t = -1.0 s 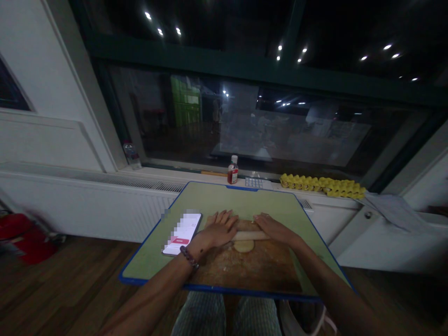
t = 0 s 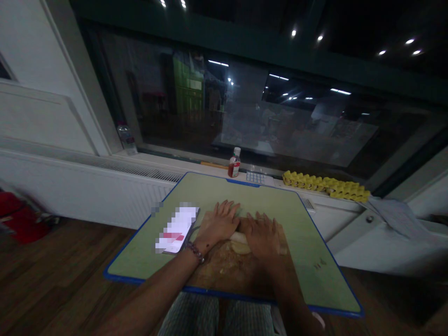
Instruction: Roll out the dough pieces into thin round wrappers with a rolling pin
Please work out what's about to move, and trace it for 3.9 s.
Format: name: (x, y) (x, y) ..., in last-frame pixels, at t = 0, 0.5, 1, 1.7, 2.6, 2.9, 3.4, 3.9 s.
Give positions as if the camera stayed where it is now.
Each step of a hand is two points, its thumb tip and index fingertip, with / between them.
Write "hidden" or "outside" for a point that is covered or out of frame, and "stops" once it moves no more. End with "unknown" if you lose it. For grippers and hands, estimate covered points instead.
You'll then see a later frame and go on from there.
wooden rolling pin: (249, 240) (247, 250) (239, 231) (244, 243) (240, 239) (241, 234) (243, 236) (242, 238)
left hand: (235, 218)/(238, 205) (234, 232)/(241, 217) (235, 215)/(234, 199) (236, 232)/(240, 217) (231, 256)/(233, 242) (235, 257)/(236, 237) (238, 261)/(240, 238) (240, 255)/(233, 230)
right hand: (250, 227)/(248, 216) (249, 241)/(247, 226) (245, 218)/(242, 209) (248, 236)/(242, 222) (243, 210)/(244, 206) (243, 206)/(245, 202) (246, 204)/(245, 205) (243, 207)/(243, 202)

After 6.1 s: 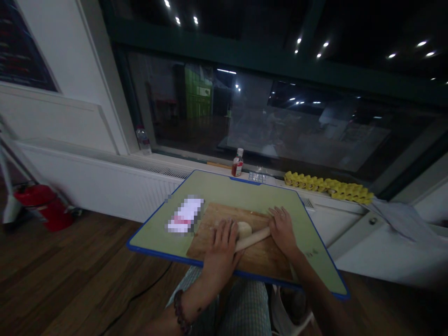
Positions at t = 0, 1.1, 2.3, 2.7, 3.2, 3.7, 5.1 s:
wooden rolling pin: (253, 239) (273, 216) hidden (276, 219) (274, 221) hidden (244, 229)
flat round piece of dough: (243, 230) (242, 231) (246, 227) (242, 232) (252, 229) (239, 229) (239, 229)
left hand: (239, 246)/(238, 224) (247, 243)/(250, 227) (249, 219)/(248, 225) (246, 228)/(242, 226) (263, 235)/(264, 227) (248, 214)/(247, 209) (232, 215)/(236, 206)
right hand: (270, 220)/(266, 211) (267, 221)/(266, 223) unknown

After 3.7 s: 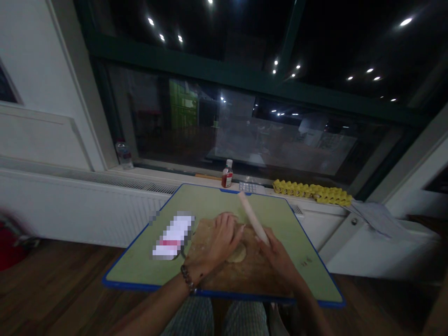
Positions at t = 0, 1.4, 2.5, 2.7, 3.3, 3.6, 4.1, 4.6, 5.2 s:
wooden rolling pin: hidden (238, 245) (237, 244) (237, 244) (246, 254) (243, 249) (239, 238) stops
left hand: (242, 229)/(240, 223) (225, 231)/(229, 221) (228, 231)/(230, 219) (227, 234)/(232, 221) (232, 241)/(237, 227) (232, 235)/(237, 222) (228, 221)/(228, 210) stops

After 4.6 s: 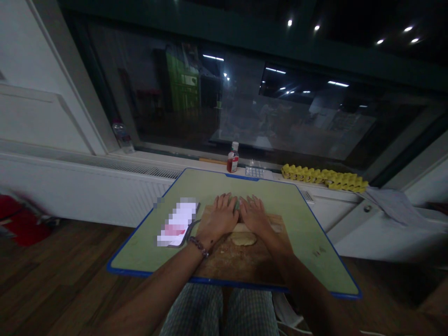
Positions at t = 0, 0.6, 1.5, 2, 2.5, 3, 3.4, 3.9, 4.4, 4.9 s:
wooden rolling pin: (246, 228) (246, 229) (244, 223) (248, 231) (243, 221) (242, 220) (242, 219) (252, 203) (251, 204) (249, 206)
left hand: (235, 211)/(236, 200) (236, 210)/(235, 198) (236, 205)/(232, 199) (238, 219)/(240, 210) (233, 203)/(232, 198) (234, 199)/(235, 199) (230, 196)/(237, 198) (245, 236)/(245, 229) (239, 223)/(239, 226) (238, 229)/(234, 225)
right hand: (243, 210)/(240, 203) (242, 207)/(239, 202) (243, 204)/(239, 198) (241, 214)/(237, 206) (240, 200)/(236, 195) (243, 201)/(237, 199) (246, 219)/(244, 214) (258, 206)/(256, 207) stops

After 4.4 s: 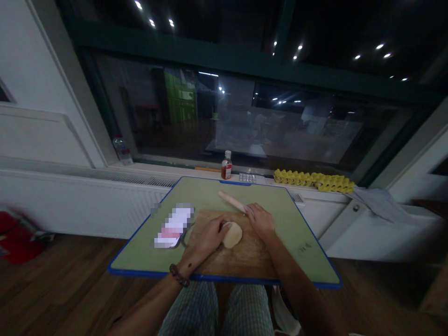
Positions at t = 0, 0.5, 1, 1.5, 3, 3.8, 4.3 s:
wooden rolling pin: (242, 207) (241, 209) (236, 217) (236, 234) (234, 227) (237, 234) (237, 235)
left hand: (230, 224)/(231, 227) (229, 229)/(226, 227) (224, 216)/(218, 203) (233, 216)/(231, 207) (232, 211)/(228, 203) (226, 221)/(228, 209) (228, 224)/(231, 211)
right hand: (247, 209)/(246, 210) (246, 210)/(246, 211) (243, 219)/(242, 217) (246, 231)/(240, 224) (245, 222)/(239, 214) (252, 222)/(247, 213) (253, 228)/(246, 217)

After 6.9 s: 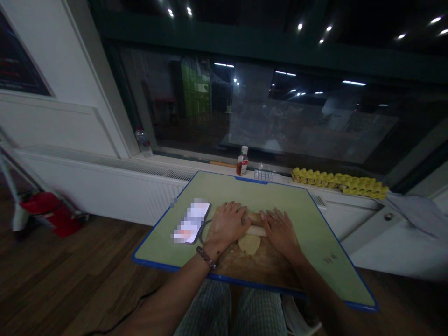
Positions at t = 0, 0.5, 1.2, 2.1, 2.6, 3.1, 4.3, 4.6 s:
wooden rolling pin: (252, 231) (253, 236) (252, 242) (253, 244) (252, 244) hidden (255, 241) (252, 231)
left hand: (248, 219)/(247, 210) (247, 233)/(248, 218) (198, 256)/(199, 236) (186, 250)/(186, 234) (187, 245)/(185, 229) (191, 231)/(190, 219) (242, 235)/(242, 223) (241, 218)/(242, 209)
right hand: (267, 226)/(260, 216) (267, 231)/(263, 222) (270, 240)/(266, 232) (277, 247)/(268, 239) (276, 248)/(267, 240) unknown

